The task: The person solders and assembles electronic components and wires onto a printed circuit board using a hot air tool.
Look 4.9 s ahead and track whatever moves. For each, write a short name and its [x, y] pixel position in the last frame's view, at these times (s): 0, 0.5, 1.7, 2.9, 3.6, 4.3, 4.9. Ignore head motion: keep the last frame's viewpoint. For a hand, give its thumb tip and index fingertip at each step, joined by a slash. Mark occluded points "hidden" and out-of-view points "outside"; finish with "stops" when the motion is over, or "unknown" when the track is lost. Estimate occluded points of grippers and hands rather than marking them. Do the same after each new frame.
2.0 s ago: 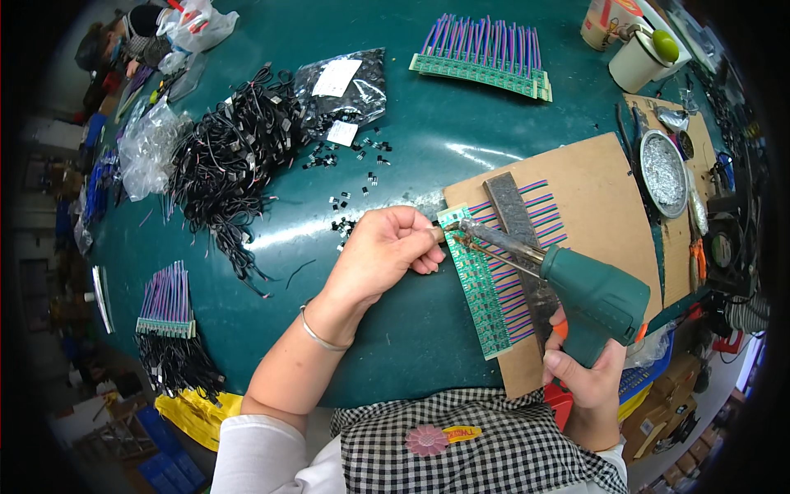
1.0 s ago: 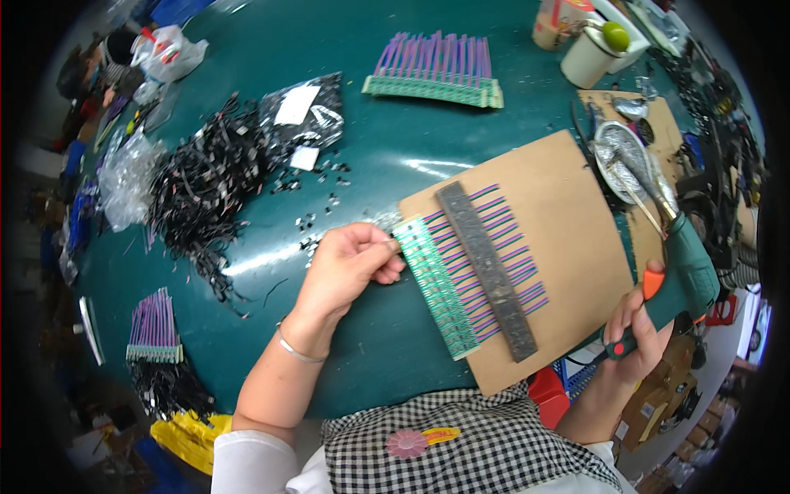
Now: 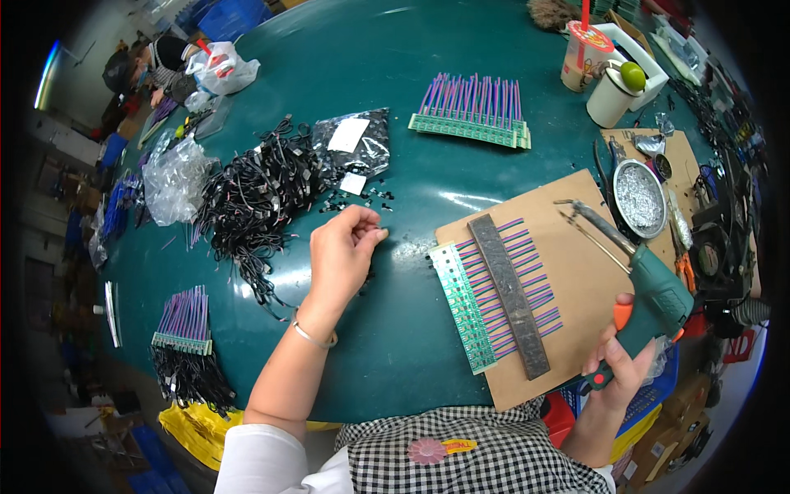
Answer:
green soldering gun: [654, 287] [547, 300] [580, 319] [573, 323] [580, 317] [696, 273] [664, 278]
small black transistor: [384, 230] [499, 368] [440, 276] hidden hidden [439, 275] hidden
left hand: [382, 234]/[378, 219] [480, 384]/[488, 373] [435, 275]/[435, 282] unknown
right hand: [611, 339]/[622, 297] [507, 368]/[517, 325] [541, 377]/[559, 324] [540, 380]/[551, 340] [543, 378]/[558, 333] [666, 297]/[673, 272] [632, 317]/[642, 282]

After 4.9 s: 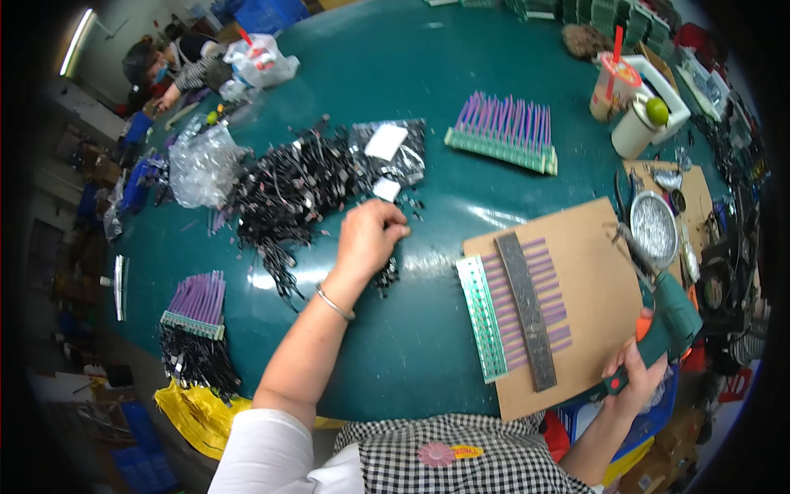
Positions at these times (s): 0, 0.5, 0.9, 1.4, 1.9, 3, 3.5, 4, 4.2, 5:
green soldering gun: [670, 309] [587, 306] [578, 318] [569, 323] [597, 347] [582, 356] [583, 352] [601, 349] [630, 338] [672, 318]
left hand: [405, 230]/[399, 221] [498, 366]/[506, 359] [510, 405]/[516, 388] [479, 351]/[481, 352] [462, 296]/[462, 303] [462, 296]/[461, 304] [463, 296]/[462, 304] [464, 295]/[464, 303] [462, 294]/[462, 302] [401, 244]/[392, 237]
right hand: [637, 343]/[650, 312] [544, 372]/[563, 322] [528, 383]/[555, 332] [521, 376]/[543, 332] [557, 399]/[578, 349] [544, 405]/[559, 375] [544, 400]/[558, 366] [561, 402]/[577, 362] [588, 387]/[602, 348] [634, 353]/[648, 320]

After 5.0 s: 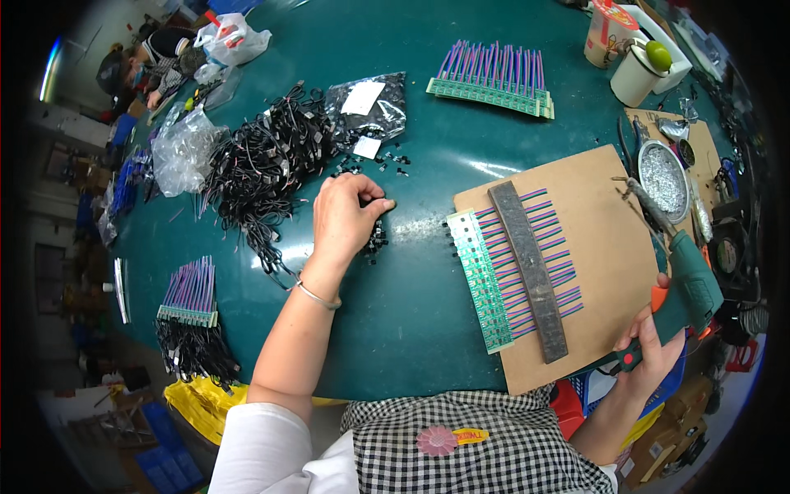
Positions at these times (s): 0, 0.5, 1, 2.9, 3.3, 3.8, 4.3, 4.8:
green soldering gun: [689, 277] [596, 289] [582, 297] [594, 326] [591, 331] [609, 325] [588, 326] [640, 317]
small black transistor: [390, 201] [444, 269] [524, 377] [461, 264] stops
left hand: [383, 204]/[373, 197] [497, 356]/[508, 347] [515, 386]/[517, 368] [456, 267]/[454, 273] stops
right hand: [649, 316]/[662, 278] [544, 358]/[559, 301] [522, 379]/[546, 314] [553, 381]/[569, 336] [548, 385]/[565, 351] [565, 382]/[591, 322] [549, 380]/[570, 333] [593, 372]/[615, 320]

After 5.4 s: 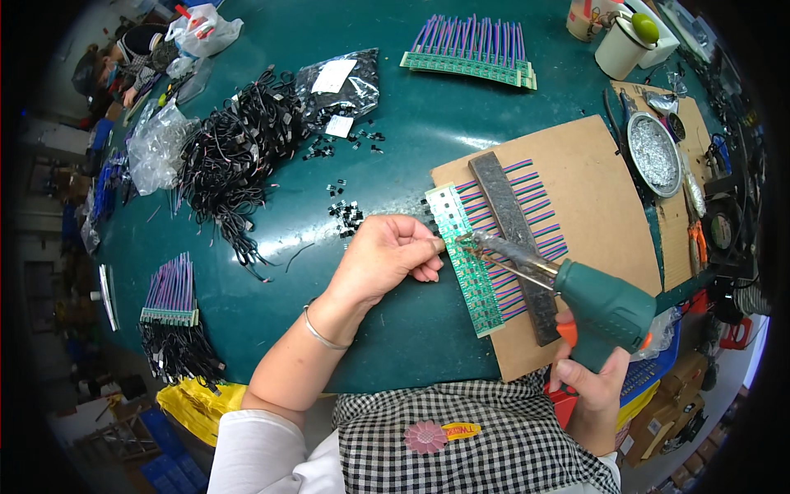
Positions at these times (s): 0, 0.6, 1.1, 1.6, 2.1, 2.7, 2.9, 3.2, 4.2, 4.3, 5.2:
green soldering gun: [600, 303] [641, 287] [705, 242] [686, 263] [653, 271] [548, 262] [548, 267] [551, 270] [599, 313] [598, 314] [613, 313]
small black transistor: hidden hidden hidden [357, 217] [372, 216] [486, 361] [495, 363] [494, 350] [448, 255] hidden hidden
left hand: [439, 242]/[437, 249] [441, 241]/[439, 248] [425, 242]/[424, 248] [353, 225]/[351, 216] [368, 223]/[368, 208] [469, 371]/[472, 368] [478, 373]/[483, 367] [479, 359]/[474, 346] [442, 252]/[443, 262] unknown
right hand: [564, 364]/[584, 302] [594, 352]/[610, 291] [676, 261]/[683, 243] [650, 303]/[658, 261] [604, 337]/[620, 280] [505, 349]/[509, 307] [502, 355]/[507, 329] [498, 349]/[507, 335] [558, 375]/[572, 322] [556, 374]/[570, 324] [574, 371]/[584, 321]

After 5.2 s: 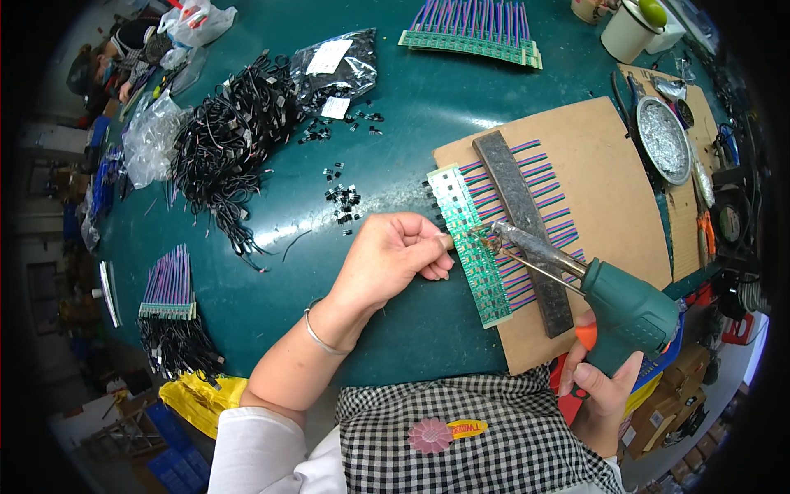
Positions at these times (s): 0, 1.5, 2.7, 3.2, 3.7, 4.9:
green soldering gun: [625, 305] [636, 282] [571, 263] [627, 307] [607, 314] [633, 304]
small black transistor: hidden [353, 206] [504, 346] [455, 254] stops
right hand: [584, 365]/[594, 312] [594, 348]/[606, 290] [511, 342]/[534, 275] [577, 369]/[602, 303] [566, 373]/[580, 327] [590, 362]/[605, 306]

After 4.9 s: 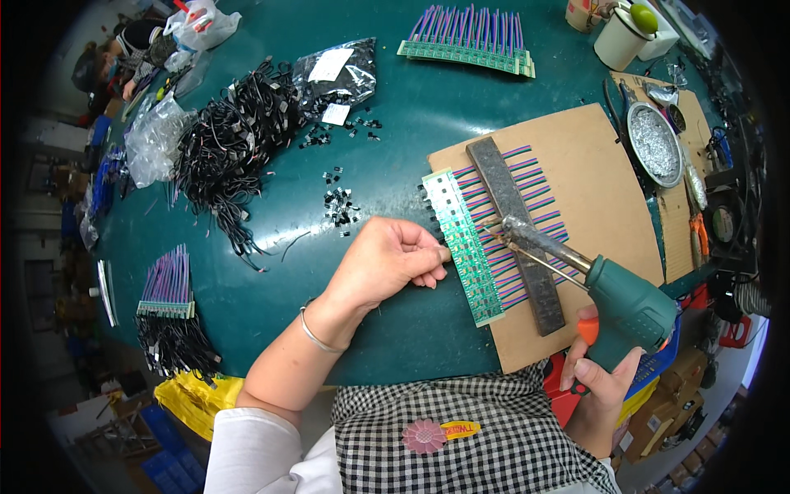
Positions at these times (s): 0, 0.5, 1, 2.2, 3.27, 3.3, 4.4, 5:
green soldering gun: [625, 303] [642, 286] [637, 290] [546, 293] [601, 327] [600, 326] [617, 320] [628, 307]
small black transistor: hidden [332, 217] [352, 234] [490, 361] [453, 263] stops
left hand: [444, 252]/[442, 261] [324, 215]/[321, 214] [345, 241]/[338, 233] [478, 369]/[479, 362] [450, 264]/[443, 274] [450, 263]/[443, 274] [450, 264]/[444, 271] [327, 233]/[323, 226]
right hand: [582, 359]/[597, 306] [597, 350]/[612, 294] [594, 351]/[608, 297] [500, 361]/[510, 314] [558, 384]/[571, 334] [556, 384]/[568, 335] [576, 372]/[586, 324] [586, 362]/[598, 312]

